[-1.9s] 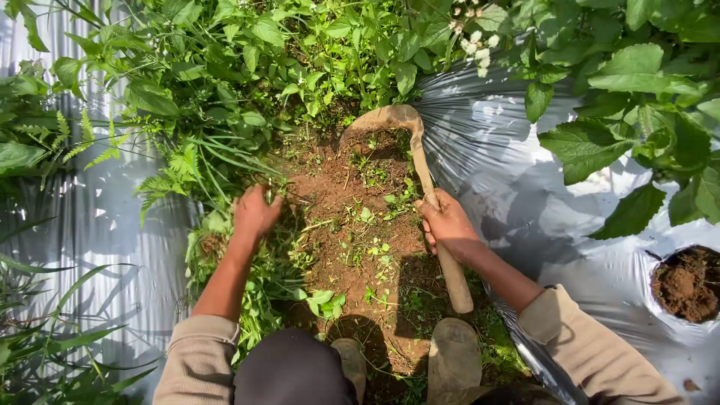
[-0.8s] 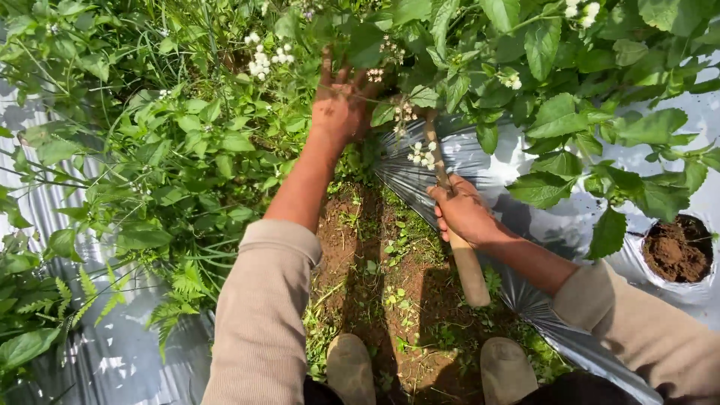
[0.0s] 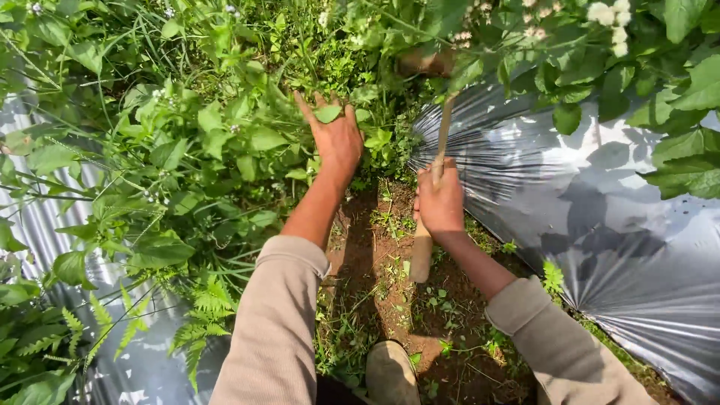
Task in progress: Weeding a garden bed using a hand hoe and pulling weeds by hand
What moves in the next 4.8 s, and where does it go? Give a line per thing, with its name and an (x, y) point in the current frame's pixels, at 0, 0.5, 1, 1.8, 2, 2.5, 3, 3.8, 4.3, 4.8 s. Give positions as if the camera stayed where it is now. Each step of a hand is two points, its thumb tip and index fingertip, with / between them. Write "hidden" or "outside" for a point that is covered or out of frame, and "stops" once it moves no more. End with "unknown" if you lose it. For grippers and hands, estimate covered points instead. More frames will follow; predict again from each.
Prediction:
curved hand hoe with wooden handle: (441, 146) (453, 138) (436, 164) (447, 161) (418, 187) (424, 182) (432, 174) (410, 195) (424, 186) (436, 184)
bunch of leafy weeds: (276, 129) (279, 141) (280, 146) (286, 161) (290, 160) (290, 165) (293, 169) (296, 176) (281, 181) (275, 186)
left hand: (359, 130)/(349, 109) (350, 146)/(350, 130) (355, 135)/(345, 148) (354, 146)/(352, 154) (357, 153)/(351, 157) (354, 156)/(352, 155) (361, 159)/(356, 157) (367, 163)/(361, 165) (347, 163)/(342, 165) (342, 172)/(339, 170)
right hand: (424, 171)/(423, 170) (420, 170)/(421, 172) (407, 203)/(423, 198) (413, 203)/(423, 190) (407, 215)/(415, 208) (406, 208)/(412, 208) (410, 205)/(416, 200) (400, 214)/(404, 212) (407, 218)/(411, 213) (419, 217)/(421, 215)

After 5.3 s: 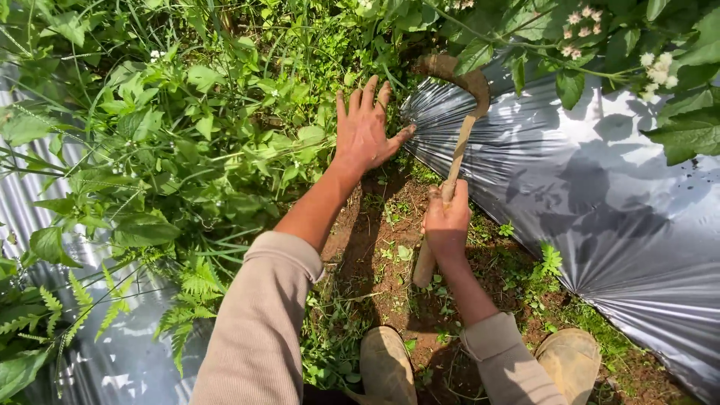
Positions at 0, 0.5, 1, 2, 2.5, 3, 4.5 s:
curved hand hoe with wooden handle: (458, 158) (456, 153) (471, 165) (434, 171) (438, 191) (434, 186) (415, 202)
bunch of leafy weeds: (295, 150) (311, 138) (307, 154) (288, 159) (280, 158) (273, 158) (273, 174)
left hand: (416, 128)/(387, 80) (389, 125)/(382, 124) (391, 132)/(385, 146) (358, 151)/(350, 151) (345, 148)/(344, 153) (349, 148)/(345, 153) (332, 154)/(353, 125)
right hand: (434, 189)/(438, 192) (433, 188)/(433, 186) (448, 196)/(454, 187) (421, 207)/(421, 203) (432, 228)/(433, 228) (424, 222)/(428, 221) (404, 233)/(407, 236)

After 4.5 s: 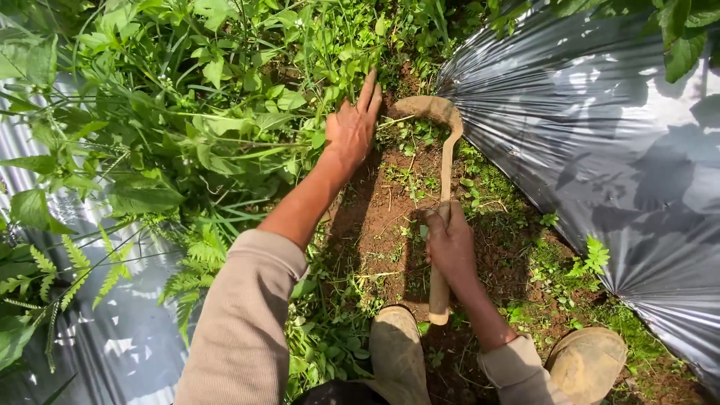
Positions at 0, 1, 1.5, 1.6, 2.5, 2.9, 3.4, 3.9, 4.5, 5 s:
curved hand hoe with wooden handle: (447, 180) (421, 172) (426, 172) (461, 150) (417, 181) (461, 140) (439, 139) (396, 165) (417, 157) (431, 144)
bunch of leafy weeds: (287, 135) (276, 140) (273, 142) (274, 144) (275, 157) (284, 163) (282, 162) (284, 163) (288, 171) (289, 169)
left hand: (354, 117)/(381, 84) (347, 122)/(343, 132) (348, 135)/(340, 137) (351, 129)/(339, 142) (343, 140)/(334, 144) (338, 142)/(331, 127) (333, 144)/(331, 133) (339, 149)/(339, 140) (341, 147)/(348, 160) (342, 148)/(347, 163)
right hand: (431, 213)/(433, 218) (410, 202)/(408, 197) (413, 201)/(415, 195) (428, 187)/(425, 179) (412, 209)/(408, 208) (421, 172)/(418, 168) (405, 171)/(404, 171) (385, 195)/(390, 187) (406, 189)/(401, 190) (410, 181)/(406, 175)

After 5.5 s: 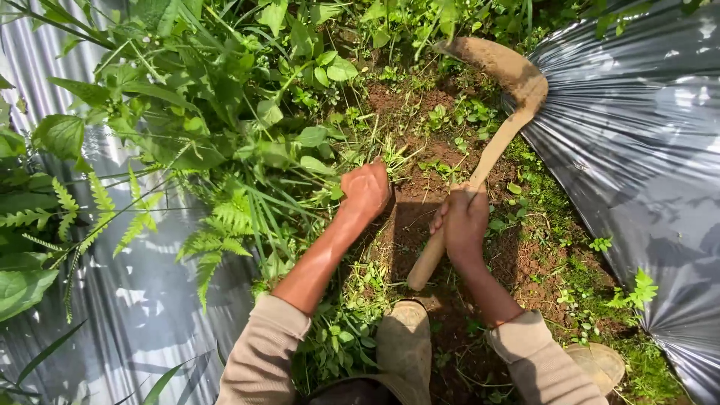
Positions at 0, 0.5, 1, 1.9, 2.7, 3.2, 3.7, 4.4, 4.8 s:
curved hand hoe with wooden handle: (492, 153) (468, 175) (440, 224) (511, 124) (476, 172) (478, 190) (447, 163) (553, 155) (566, 163)
bunch of leafy weeds: (321, 171) (311, 205) (389, 178) stops
left hand: (379, 169)/(381, 184) (410, 221)/(388, 174) (429, 150)/(419, 132) (404, 94)/(419, 74) (414, 103)/(421, 120) (419, 108)/(422, 90) (383, 100)/(383, 106) (505, 136)/(464, 97) (484, 110)/(480, 117)
right hand: (455, 190)/(453, 190) (456, 211)/(451, 218) (431, 249)/(425, 255) (477, 156)/(483, 157) (459, 199)/(454, 203) (455, 220)/(450, 224) (431, 189)/(425, 190) (518, 186)/(515, 193) (526, 197)/(523, 203)

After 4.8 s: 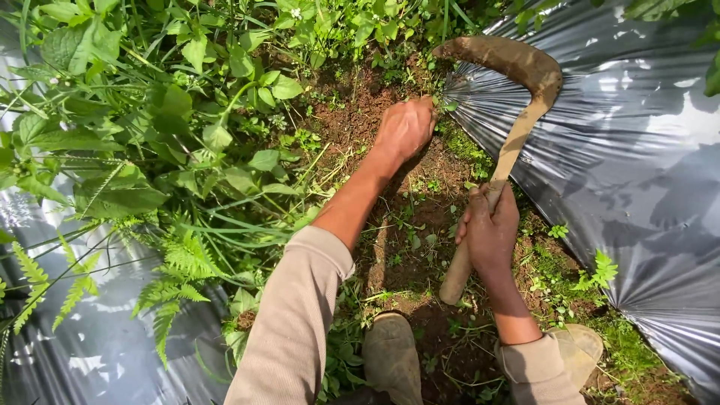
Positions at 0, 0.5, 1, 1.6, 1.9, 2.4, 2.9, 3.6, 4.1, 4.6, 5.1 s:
curved hand hoe with wooden handle: (511, 152) (512, 153) (495, 155) (425, 161) (445, 143) (442, 154) (442, 160) (392, 139) (404, 75) (360, 181) (388, 308)
bunch of leafy weeds: (304, 208) (304, 208) (304, 208) (304, 208) (304, 208) (304, 208) (304, 208) (232, 288) (297, 323) (287, 358) (283, 393)
left hand: (431, 108)/(431, 114) (430, 130)/(399, 98) (422, 112)/(417, 126) (342, 199)/(335, 189) (327, 174)/(316, 178) (350, 226)/(346, 235) (333, 224)/(327, 213) (293, 218)/(296, 209) (342, 270)/(342, 272) (318, 302)/(323, 297) (332, 302)/(304, 280)
right hand: (479, 190)/(477, 197) (480, 189)/(478, 198) (467, 193)/(464, 200) (422, 185)/(418, 189) (421, 179)/(414, 177) (424, 190)/(420, 198) (434, 197)/(432, 201) (414, 170)/(407, 151) (413, 120)/(417, 122) (369, 199)/(370, 200) (396, 325)/(395, 302)

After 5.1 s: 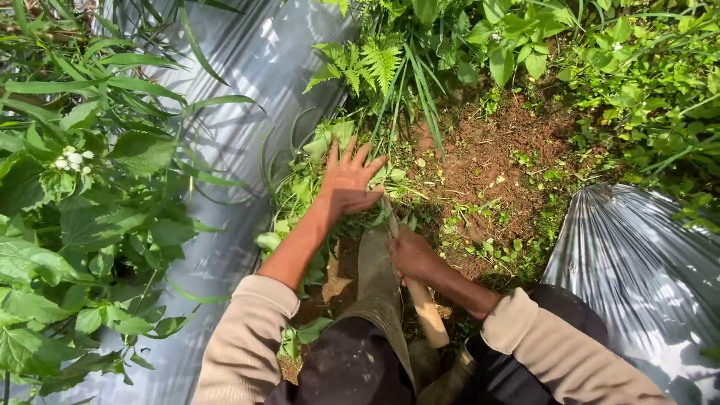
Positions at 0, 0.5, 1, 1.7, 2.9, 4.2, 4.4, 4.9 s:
curved hand hoe with wooden handle: (395, 231) (489, 159) (535, 169) (553, 134) (601, 65) (529, 97) (586, 56) (580, 59)
bunch of leafy weeds: (332, 186) (322, 222) (348, 227) hidden hidden hidden hidden hidden
left hand: (388, 187)/(385, 160) (343, 237)/(331, 215) (431, 191)/(418, 158) (536, 89)/(563, 74) (461, 56)/(476, 32) (465, 62)/(465, 61) (465, 66)/(464, 64) (459, 76)/(460, 73)
right hand: (391, 241)/(398, 234) (474, 174)/(469, 175) (515, 181)/(508, 185) (532, 143)/(524, 147) (564, 83)/(554, 85) (511, 116)/(510, 119) (557, 77)/(557, 76) (552, 74)/(550, 72)

